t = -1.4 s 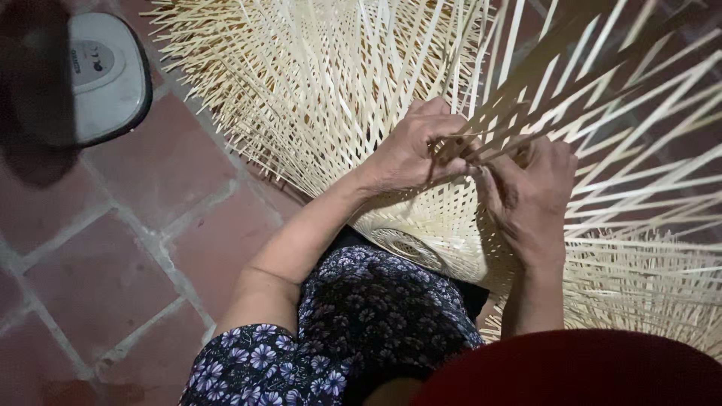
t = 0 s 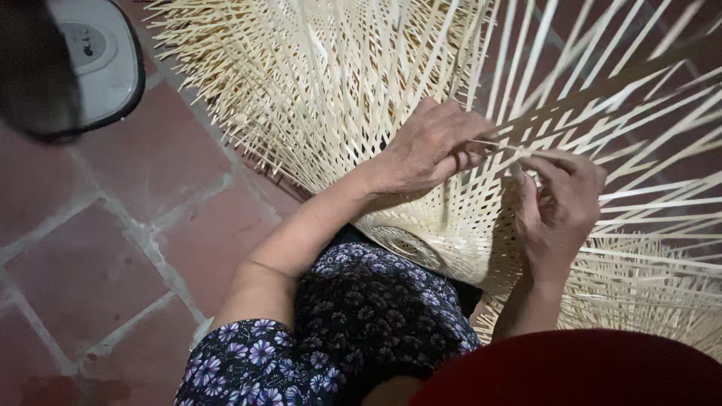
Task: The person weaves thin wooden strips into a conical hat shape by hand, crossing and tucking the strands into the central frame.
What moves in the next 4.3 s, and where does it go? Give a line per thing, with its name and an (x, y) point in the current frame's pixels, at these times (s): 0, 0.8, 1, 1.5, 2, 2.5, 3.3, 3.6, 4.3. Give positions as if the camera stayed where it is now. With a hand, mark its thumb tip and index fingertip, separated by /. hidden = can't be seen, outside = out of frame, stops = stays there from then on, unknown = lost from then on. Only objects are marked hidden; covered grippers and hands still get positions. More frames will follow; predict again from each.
partly woven bamboo conical hat: (453, 206) (454, 209) (452, 207) (449, 205) (448, 208) (450, 208) (444, 210) stops
right hand: (522, 171)/(525, 171) (493, 171)/(504, 164) (491, 167)/(505, 168) (494, 164)/(510, 166) (487, 163)/(501, 151) (500, 161)/(506, 145) (468, 179)/(495, 173) (468, 188)/(484, 168) (464, 171)/(474, 163)

